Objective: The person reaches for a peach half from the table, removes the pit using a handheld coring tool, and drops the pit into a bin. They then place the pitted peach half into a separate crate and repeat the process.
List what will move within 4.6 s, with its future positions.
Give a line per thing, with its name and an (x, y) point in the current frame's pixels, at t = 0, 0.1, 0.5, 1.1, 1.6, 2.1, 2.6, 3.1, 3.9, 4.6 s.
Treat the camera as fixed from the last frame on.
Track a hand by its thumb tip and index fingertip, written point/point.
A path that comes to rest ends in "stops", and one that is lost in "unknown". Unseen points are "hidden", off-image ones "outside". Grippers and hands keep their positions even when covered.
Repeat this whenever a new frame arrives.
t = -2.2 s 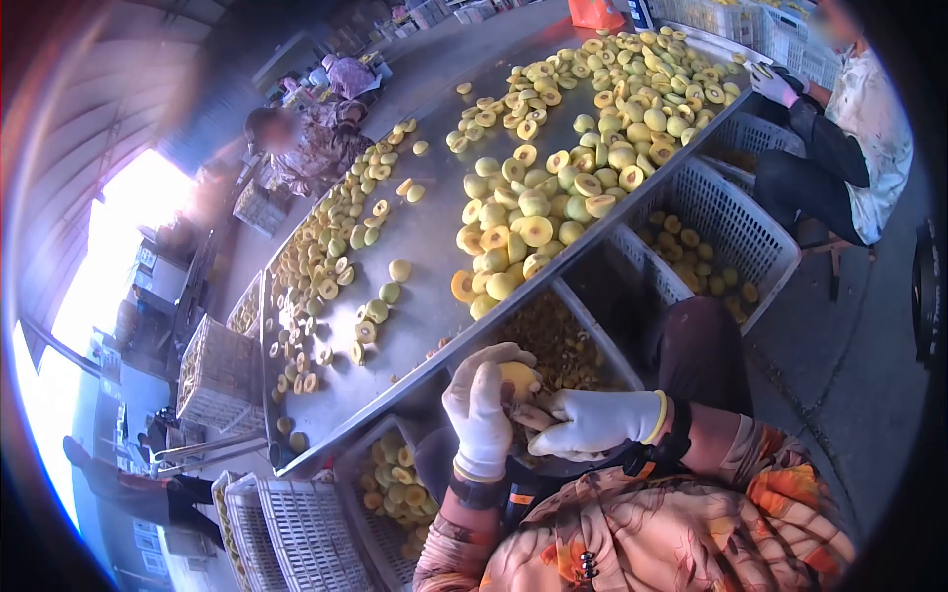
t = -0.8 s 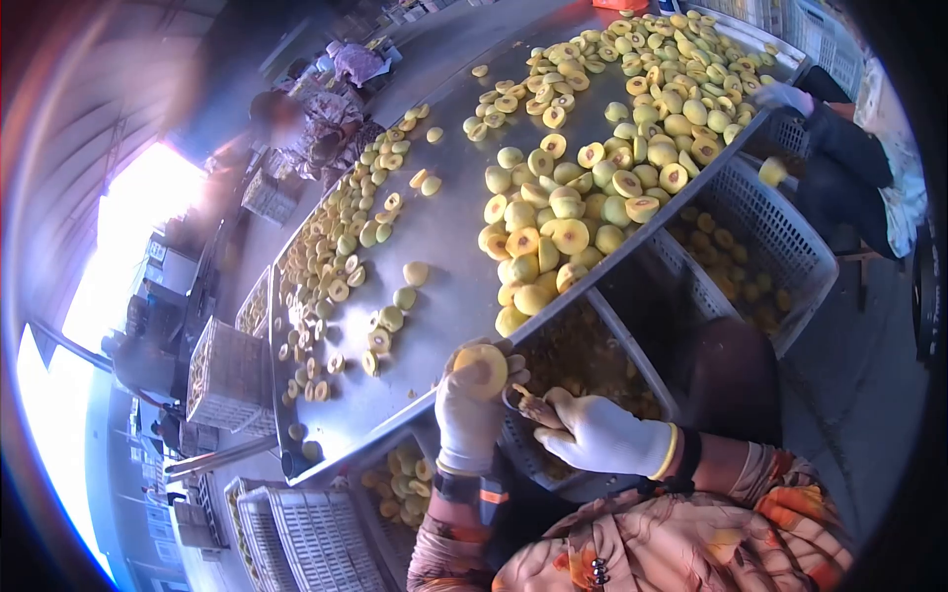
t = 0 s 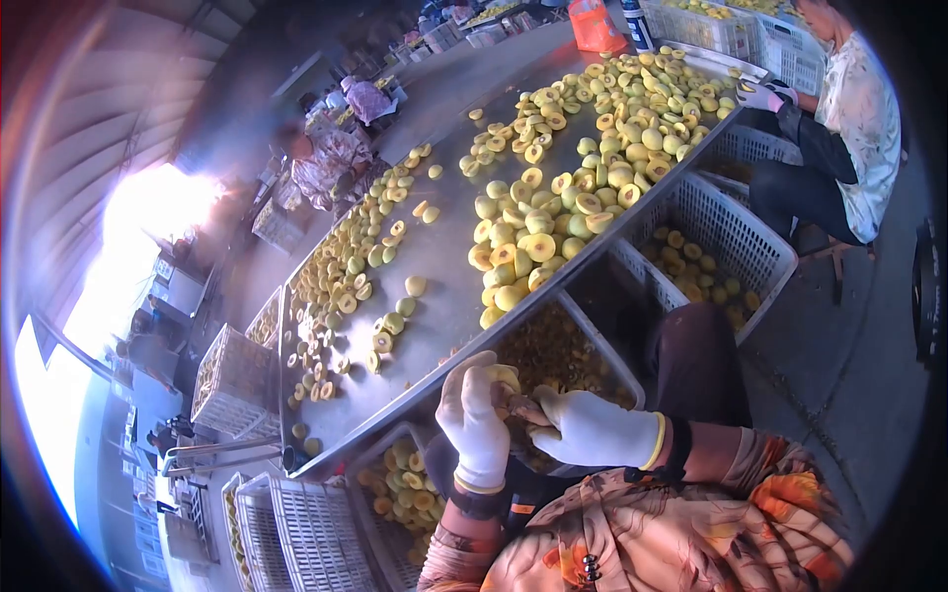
coring tool: (524, 408) (522, 403) (524, 406) (529, 403) (530, 396) (540, 400) (527, 357) (519, 383) (519, 403) (522, 388)
yellow peach half: (492, 317) (492, 317) (492, 317) (492, 317) (492, 317) (489, 300) (442, 321) (495, 372) (495, 390) (496, 378)
left hand: (474, 368)/(489, 357) (472, 367)/(486, 356) (476, 366)/(490, 360) (493, 353)/(515, 348) (403, 393)/(397, 391) (498, 311)/(487, 309) (441, 316)/(444, 310) (496, 376)/(495, 345) (502, 395)/(490, 367) (507, 373)/(487, 356)
right hand: (528, 435)/(544, 414) (524, 433)/(542, 414) (532, 429)/(547, 410) (535, 433)/(545, 439) (543, 417)/(548, 414) (547, 411)/(552, 404) (532, 379)/(540, 368) (519, 411)/(527, 394) (524, 437)/(524, 420) (530, 414)/(531, 395)

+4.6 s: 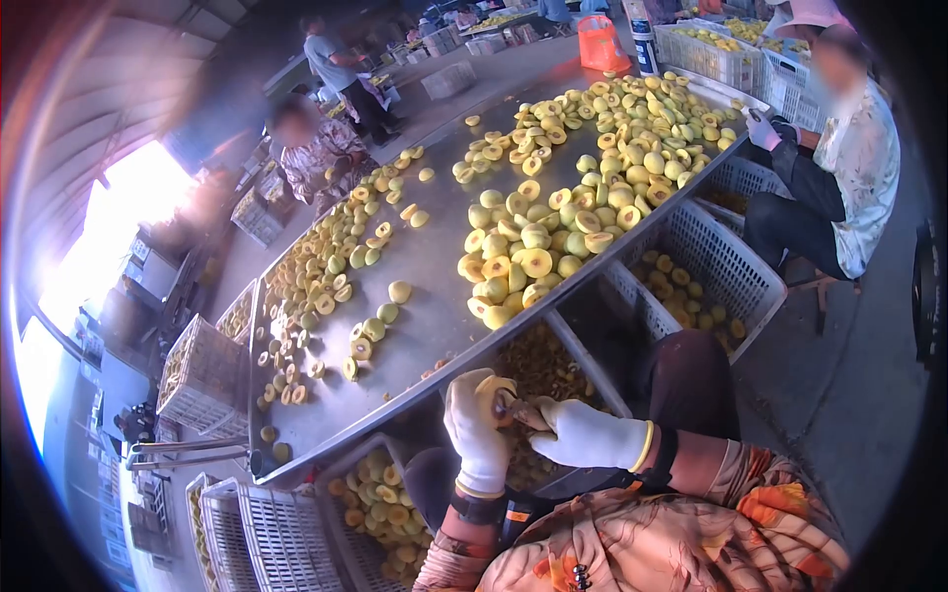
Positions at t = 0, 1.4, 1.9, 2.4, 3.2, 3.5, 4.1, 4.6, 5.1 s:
coring tool: (523, 411) (529, 415) (537, 412) (501, 419) (520, 410) (532, 377) (523, 410) (524, 427) (519, 432)
yellow peach half: (496, 400) (513, 390) (520, 380) (488, 392) hidden hidden hidden hidden hidden
yellow peach half: (496, 315) (496, 315) (496, 315) (496, 315) (486, 304) (464, 317) (482, 394) (503, 402) (506, 403)
left hand: (509, 395)/(489, 377) (493, 368)/(517, 370) (495, 360)/(521, 360) (452, 368)/(496, 372) (504, 299)/(480, 311) (476, 308)/(467, 304) (463, 383)/(464, 366) (479, 406)/(489, 378) (493, 398)/(504, 369)
right hand: (531, 439)/(531, 419) (532, 445)/(555, 453) (539, 442)/(559, 447) (527, 451)/(535, 456) (533, 422)/(538, 415) (535, 394)/(544, 387) (519, 434)/(528, 419) (525, 462)/(526, 448) (524, 463)/(515, 456)

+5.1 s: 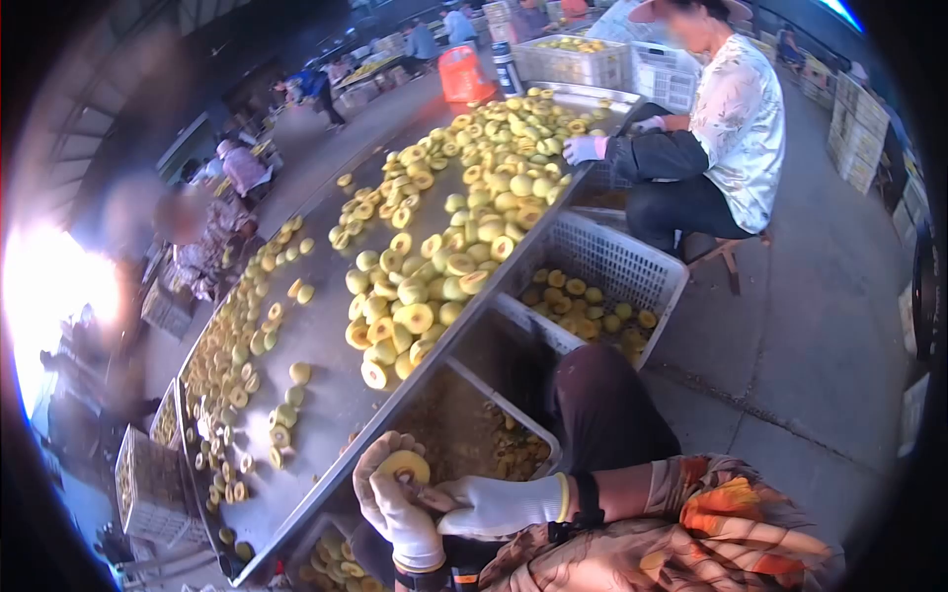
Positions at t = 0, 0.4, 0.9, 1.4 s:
coring tool: (427, 494) (432, 479) (421, 477) (444, 468)
yellow peach half: (404, 471) (415, 454) (401, 450) hidden
left hand: (380, 473)/(386, 443) (388, 442)/(406, 427) (346, 444)/(389, 430) (325, 450)/(307, 442)
right hand: (440, 522)/(431, 516) (443, 506)/(456, 513) (446, 498)/(455, 509) (456, 475)/(460, 466)

